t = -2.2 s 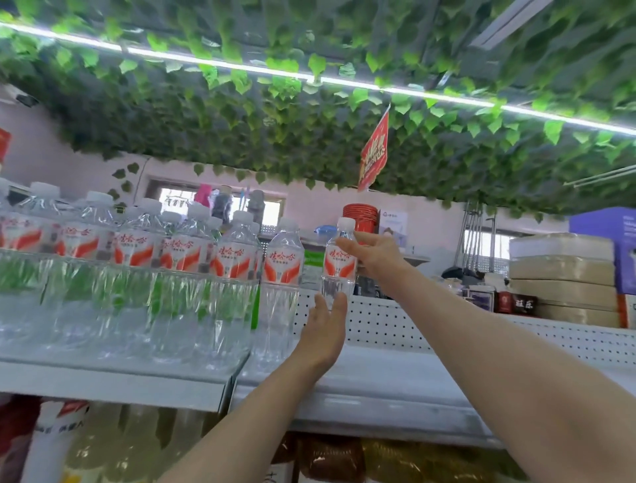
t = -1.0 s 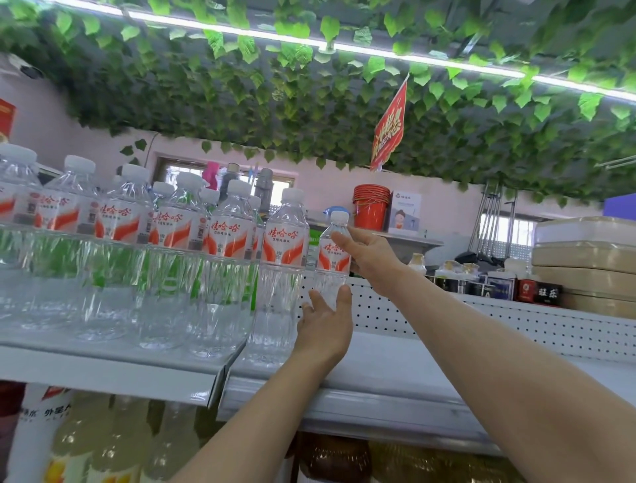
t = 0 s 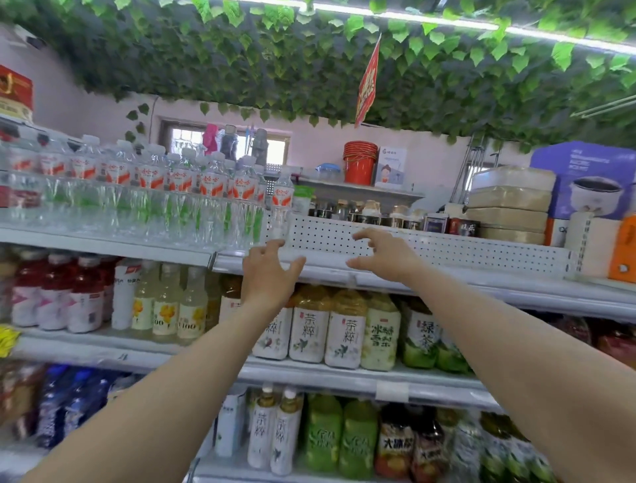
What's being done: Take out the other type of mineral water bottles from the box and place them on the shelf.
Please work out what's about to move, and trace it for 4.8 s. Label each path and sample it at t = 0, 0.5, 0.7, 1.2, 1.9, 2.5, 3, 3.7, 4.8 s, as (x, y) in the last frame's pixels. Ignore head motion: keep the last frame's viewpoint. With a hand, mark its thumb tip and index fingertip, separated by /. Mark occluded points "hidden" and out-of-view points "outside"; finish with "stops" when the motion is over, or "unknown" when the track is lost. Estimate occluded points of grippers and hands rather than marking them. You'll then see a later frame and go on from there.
water bottle with red and white label: hidden hidden outside outside outside outside outside outside (307, 224)
left hand: (301, 254)/(282, 241) (297, 427)/(280, 408) outside/(262, 474) outside outside outside outside outside (290, 237)/(294, 234)
right hand: (346, 261)/(352, 237) (345, 423)/(351, 388) outside/(342, 449) outside outside outside outside outside (307, 186)/(310, 183)

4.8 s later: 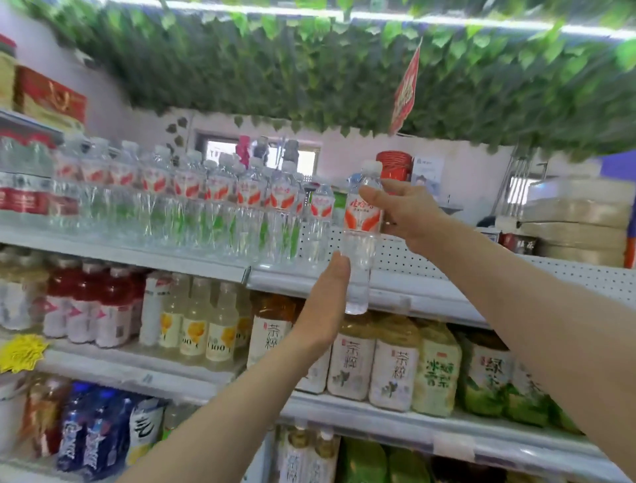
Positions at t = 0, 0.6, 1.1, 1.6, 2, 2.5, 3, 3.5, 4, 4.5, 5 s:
water bottle with red and white label: (361, 237) (320, 212) (317, 217) stops
left hand: (344, 253)/(343, 249) (317, 224)/(308, 220) (318, 231)/(307, 226) (318, 232)/(307, 227) (328, 233)/(313, 230) (399, 292)/(363, 274) outside/(366, 455) outside outside outside outside
right hand: (361, 193)/(364, 190) (324, 184)/(333, 178) (320, 188)/(327, 184) (319, 190)/(331, 184) (343, 199)/(356, 202) (430, 294)/(432, 267) outside/(442, 448) outside outside outside outside

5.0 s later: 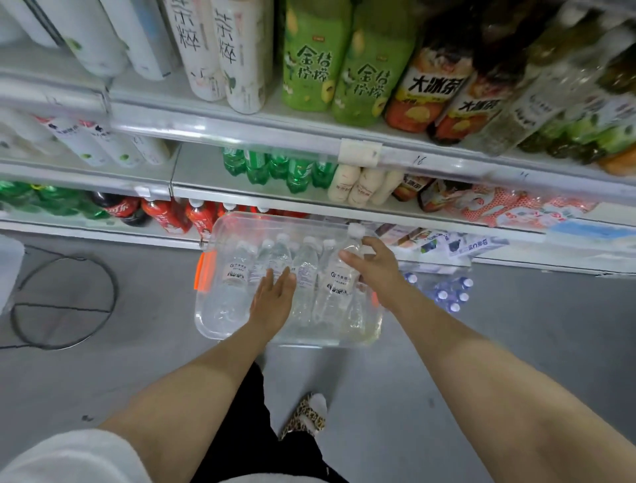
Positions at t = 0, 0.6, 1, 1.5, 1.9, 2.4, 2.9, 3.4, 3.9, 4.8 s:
water bottle with white mountain label: (339, 280) (516, 72) hidden hidden hidden hidden hidden hidden hidden hidden
left hand: (293, 275)/(289, 267) outside unknown
right hand: (338, 254)/(352, 243) outside unknown

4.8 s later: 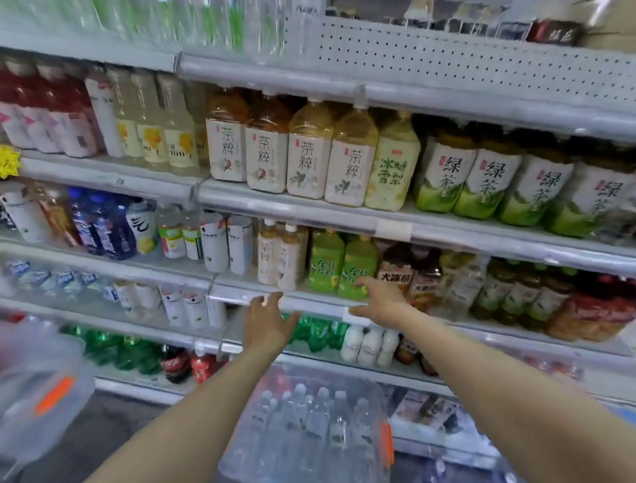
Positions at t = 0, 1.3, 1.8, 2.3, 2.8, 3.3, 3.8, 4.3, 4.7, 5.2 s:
water bottle with white mountain label: (315, 428) (315, 428) (292, 441) (292, 440) (296, 440) (303, 411) (331, 259) (318, 5) outside outside
left hand: (298, 310)/(279, 292) (264, 408)/(242, 389) (265, 409)/(242, 390) (264, 408)/(242, 390) (262, 404)/(242, 389) (276, 379)/(261, 369) (283, 246)/(293, 246) outside/(302, 11) outside outside
right hand: (347, 310)/(353, 285) (273, 393)/(298, 398) (279, 402)/(289, 404) (277, 404)/(284, 404) (278, 405)/(294, 403) (301, 386)/(310, 374) (330, 232)/(337, 218) outside outside outside

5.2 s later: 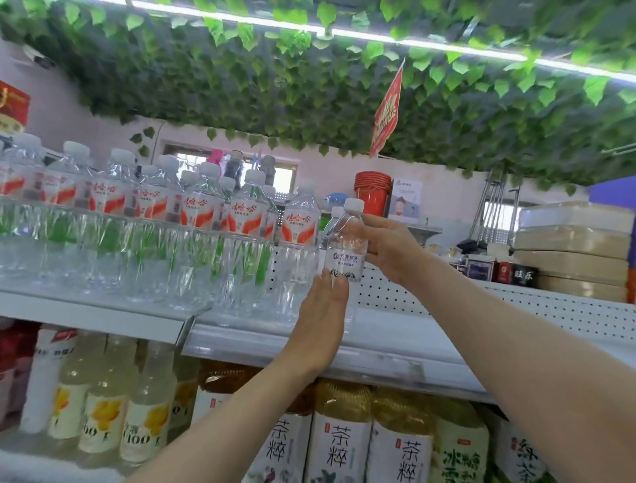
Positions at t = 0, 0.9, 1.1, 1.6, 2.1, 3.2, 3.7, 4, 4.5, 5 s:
left hand: (345, 276)/(331, 263) (349, 279)/(333, 267) (348, 281)/(333, 269) (399, 293)/(352, 289) outside outside outside outside outside outside
right hand: (348, 225)/(342, 220) (349, 226)/(342, 226) (353, 229)/(350, 234) (449, 289)/(449, 260) outside outside outside outside outside outside

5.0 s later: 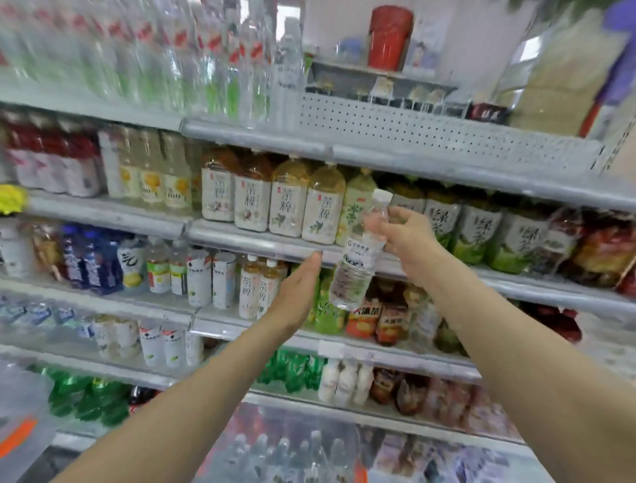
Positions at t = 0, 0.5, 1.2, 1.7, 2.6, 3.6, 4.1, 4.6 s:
water bottle with white mountain label: (359, 252) (349, 84) (324, 78) (317, 83) (314, 82) stops
left hand: (315, 249)/(321, 244) (326, 92)/(337, 91) (330, 78)/(322, 88) (327, 82)/(312, 92) (325, 83)/(311, 92) (327, 86)/(315, 91) stops
right hand: (361, 222)/(373, 212) (355, 46)/(360, 41) (330, 57)/(334, 51) (323, 62)/(326, 56) (320, 61)/(320, 55) (325, 62)/(324, 57) (323, 61)/(323, 57) (334, 55)/(340, 64)

